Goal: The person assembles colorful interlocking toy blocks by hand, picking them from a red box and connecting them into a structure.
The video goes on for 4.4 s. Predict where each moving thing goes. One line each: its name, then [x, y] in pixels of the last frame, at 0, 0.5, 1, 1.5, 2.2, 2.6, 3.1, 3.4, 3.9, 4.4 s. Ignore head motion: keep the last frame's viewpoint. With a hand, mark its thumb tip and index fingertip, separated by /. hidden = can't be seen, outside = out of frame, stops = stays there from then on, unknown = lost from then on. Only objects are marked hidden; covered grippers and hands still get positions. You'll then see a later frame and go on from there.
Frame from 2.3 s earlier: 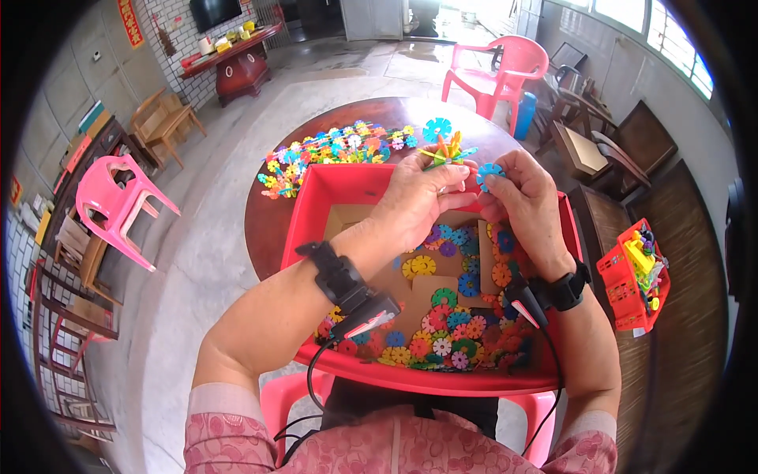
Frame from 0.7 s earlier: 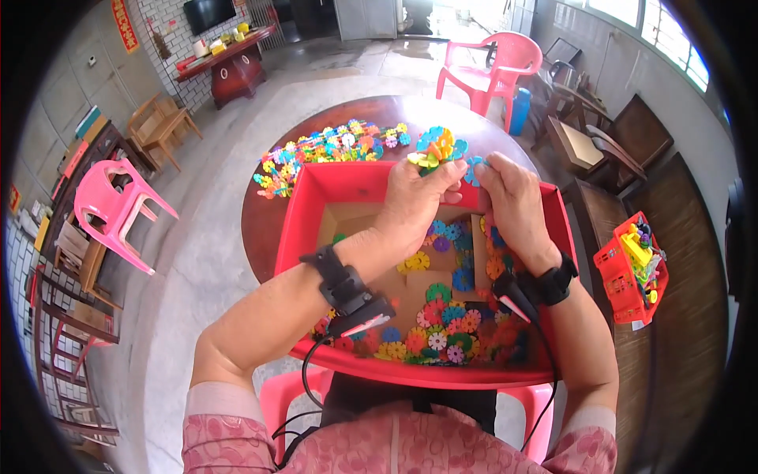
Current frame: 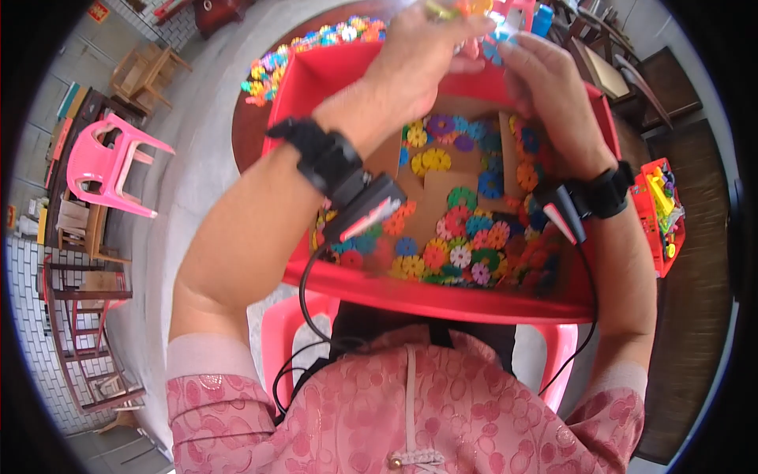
multicolored snowflake block assembly: [464, 12] [481, 40] [479, 19] [477, 40] [473, 50] [472, 53] [477, 57] [484, 58] [477, 55] [478, 61]
light blue snowflake disc: [497, 45] [500, 58] [503, 56] [500, 76] [482, 83] [485, 87] [484, 98] stops
orange snowflake disc: [405, 210] hidden hidden hidden [520, 40] [520, 47] [521, 57] [522, 60] [516, 54] [513, 54]
left hand: [484, 12]/[484, 16] [487, 20]/[486, 31] [487, 16]/[488, 36] [489, 27]/[489, 29] [479, 24]/[488, 42] [465, 22]/[485, 37] [494, 45]/[489, 47] [511, 53]/[493, 47] [498, 55]/[482, 37] [502, 63]/[485, 61]
right hand: [508, 49]/[508, 75] [437, 211]/[414, 208] [432, 216]/[406, 203] [445, 210]/[440, 206] [527, 45]/[528, 44] [530, 51]/[531, 51] [525, 59]/[533, 57] [526, 62]/[532, 59] [523, 57]/[527, 50] [519, 59]/[527, 63]

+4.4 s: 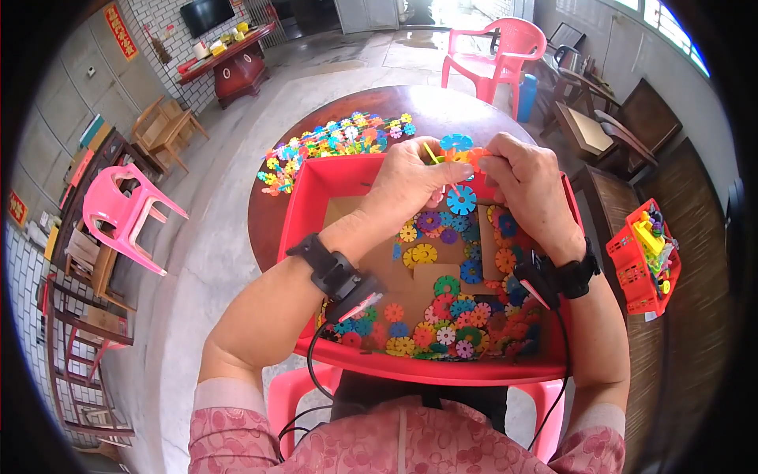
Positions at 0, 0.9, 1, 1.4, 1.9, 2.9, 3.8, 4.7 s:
multicolored snowflake block assembly: [451, 166] [451, 155] [446, 152] [451, 164] [429, 139] [446, 155] [448, 162] [451, 169]
light blue snowflake disc: [461, 199] [460, 194] [457, 188] [462, 190] [443, 158] [466, 178] [477, 173] [476, 189]
orange snowflake disc: [477, 159] [472, 149] [471, 142] [469, 152] [452, 127] [471, 142] [465, 137] [472, 153]
left hand: [470, 166]/[458, 164] [472, 161]/[461, 158] [466, 155]/[458, 159] [459, 138]/[463, 154] [441, 117]/[442, 131] [445, 120]/[456, 138] [447, 144]/[458, 150] [460, 169]/[461, 158]
right hand: [484, 161]/[492, 161] [480, 150]/[483, 149] [478, 145]/[476, 149] [476, 157]/[480, 164] [450, 202]/[452, 199] [397, 328]/[370, 314] [405, 307]/[393, 302] [404, 309]/[398, 303]

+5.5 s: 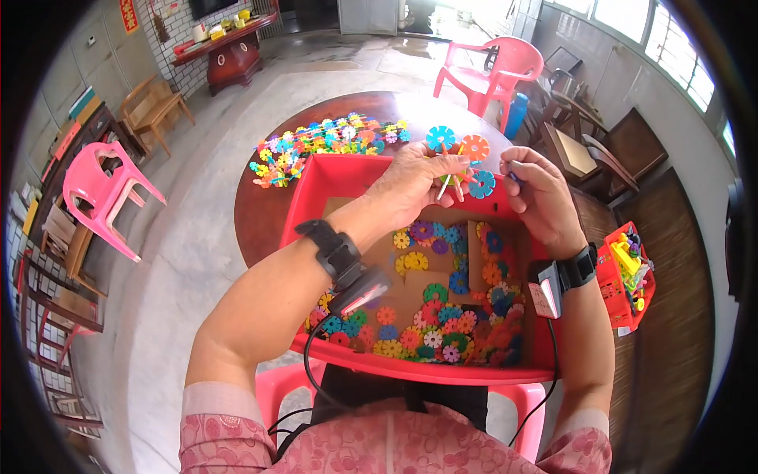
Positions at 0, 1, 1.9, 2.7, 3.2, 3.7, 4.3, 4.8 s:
multicolored snowflake block assembly: [455, 169] [466, 197] [459, 196] [462, 205] [461, 200] [461, 204] [450, 206] [446, 211]
light blue snowflake disc: [481, 184] [478, 230] [464, 229] [479, 236] [494, 202] [490, 217] [479, 218] [471, 226]
orange snowflake disc: [474, 148] [489, 182] [479, 183] [479, 186] [461, 167] [465, 173] [459, 173] [459, 177]
purple snowflake disc: [514, 178] hidden hidden hidden [511, 184] [498, 184] [487, 194] [477, 200]
left hand: [466, 152]/[468, 158] [490, 202]/[480, 188] [476, 202]/[463, 184] [481, 201]/[476, 195] [456, 174]/[459, 167] [481, 197]/[476, 178] [469, 180]/[470, 185] [464, 178]/[467, 188]
right hand: [516, 161]/[505, 155] [503, 184]/[505, 178] [487, 186]/[497, 182] [487, 184]/[492, 181] [506, 185]/[503, 170] [505, 181]/[500, 171] [490, 192]/[493, 187] [481, 200]/[480, 196]

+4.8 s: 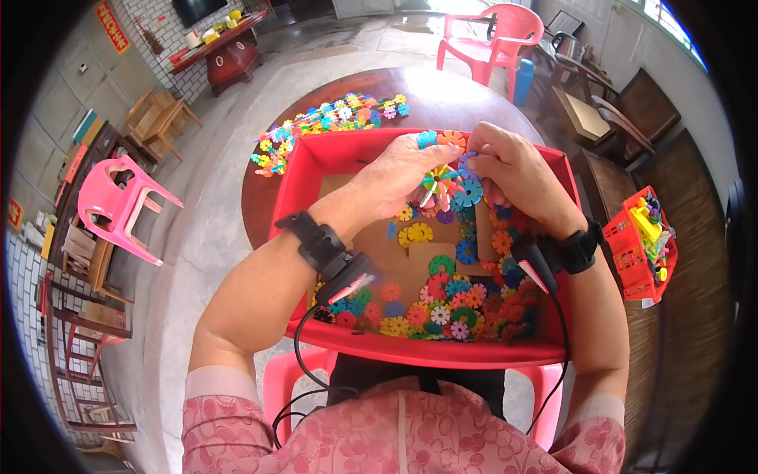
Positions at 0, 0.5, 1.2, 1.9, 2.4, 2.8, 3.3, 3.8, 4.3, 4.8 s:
multicolored snowflake block assembly: [439, 179] [440, 174] [445, 176] [442, 175] [444, 165] [448, 157] [441, 140] [445, 155] [439, 167] [436, 170]
light blue snowflake disc: [468, 192] [465, 190] [475, 180] [462, 150] [459, 141] [462, 134] [450, 109] [463, 127] [459, 140] [452, 138]
orange snowflake disc: [450, 142] [451, 142] [447, 158] [434, 171] [435, 164] [436, 155] hidden hidden hidden hidden
purple snowflake disc: [469, 164] [470, 161] [468, 155] [443, 140] [440, 130] [442, 125] [426, 110] [440, 121] [436, 133] [429, 134]
coral orange snowflake disc: [391, 292] [391, 292] [391, 292] [391, 292] [419, 248] [445, 205] [486, 131] [480, 148] [471, 160] [466, 160]
left hand: [454, 142]/[460, 153] [463, 155]/[463, 154] [460, 125]/[468, 145] [455, 153]/[457, 150] [447, 138]/[447, 139] [450, 123]/[455, 125] [445, 117]/[444, 106] [451, 130]/[445, 112] [453, 149]/[455, 143] [454, 149]/[453, 142]
right hand: [475, 164]/[474, 159] [478, 161]/[491, 169] [476, 157]/[486, 157] [480, 149]/[485, 152] [407, 309]/[384, 305] [418, 288]/[409, 278] [500, 131]/[500, 135] [489, 145]/[496, 151] [481, 157]/[488, 165] [474, 157]/[478, 163]

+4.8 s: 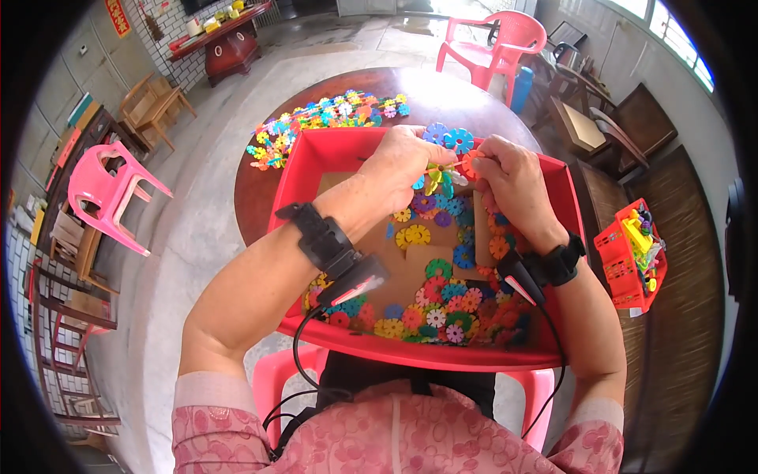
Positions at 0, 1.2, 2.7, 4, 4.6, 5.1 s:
multicolored snowflake block assembly: [441, 172] [432, 169] [446, 153] [445, 164] [435, 156] [430, 148]
light blue snowflake disc: [458, 141] [439, 132] [436, 120] [436, 131] [428, 119] [429, 116]
orange snowflake disc: hidden [414, 175] [424, 169] [421, 180] [409, 168] [405, 156]
coral orange snowflake disc: [473, 164] [451, 151] [454, 130] stops
pinkish red snowflake disc: [413, 316] [413, 316] [414, 281] [485, 156] [470, 180] [395, 274]
left hand: [460, 151]/[459, 145] [451, 163]/[448, 153] [455, 129]/[452, 134] [460, 166]/[457, 143] [450, 149]/[449, 138] [452, 134]/[450, 134]
right hand: [478, 161]/[483, 167] [477, 188]/[486, 191] [419, 295]/[416, 289] [489, 153]/[495, 151] [477, 173]/[469, 172] [400, 266]/[391, 267]

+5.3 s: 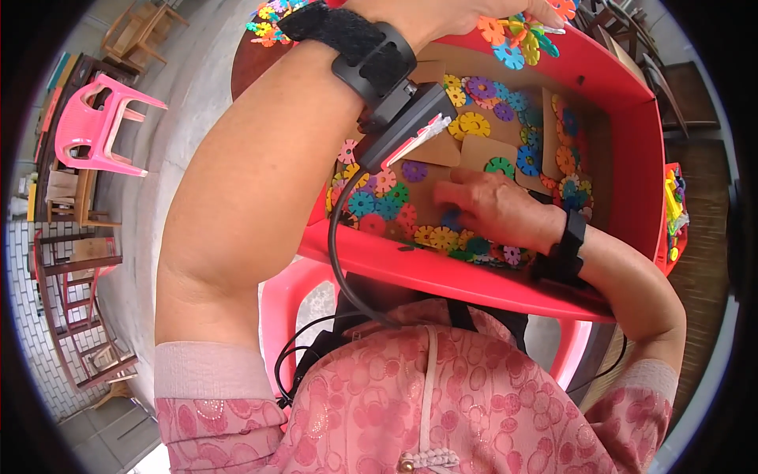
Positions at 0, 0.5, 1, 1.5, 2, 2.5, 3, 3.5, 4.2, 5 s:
multicolored snowflake block assembly: [523, 26] [521, 21] [541, 21] [546, 54] [541, 61] [547, 57] [534, 15] [547, 21] [550, 25] [559, 25]
light blue snowflake disc: outside outside outside [530, 5] [534, 20] [540, 14] outside outside outside [527, 4]
orange snowflake disc: [491, 30] [488, 31] [503, 37] [504, 64] [507, 77] [514, 74] [513, 40] [525, 47] [528, 63] hidden
coral orange snowflake disc: [563, 7] outside outside [563, 23] [563, 32] [570, 29] outside outside outside [562, 5]
pinkish red snowflake disc: hidden hidden hidden [625, 63] [617, 61] [621, 54] [625, 46] [602, 39] [600, 47] [598, 46]
blue snowflake disc: [451, 219] [528, 143] [614, 44] [599, 55] [595, 61] [597, 60] outside outside [588, 18] [596, 19]
left hand: [556, 20]/[550, 14] [550, 21]/[537, 5] outside/[561, 1] [579, 27]/[572, 33] [572, 67]/[564, 37] [583, 62]/[578, 33] [551, 5]/outside [551, 20]/[553, 9] [561, 47]/[557, 5] [573, 46]/[557, 0]
right hand: [460, 215]/[447, 201] [463, 215]/[453, 196] [619, 45]/[618, 46] [603, 55]/[605, 52] [601, 62]/[604, 58] [598, 58]/[602, 53] [622, 47]/[611, 35] [611, 45]/[612, 35] [604, 49]/[615, 45] [602, 48]/[609, 58]

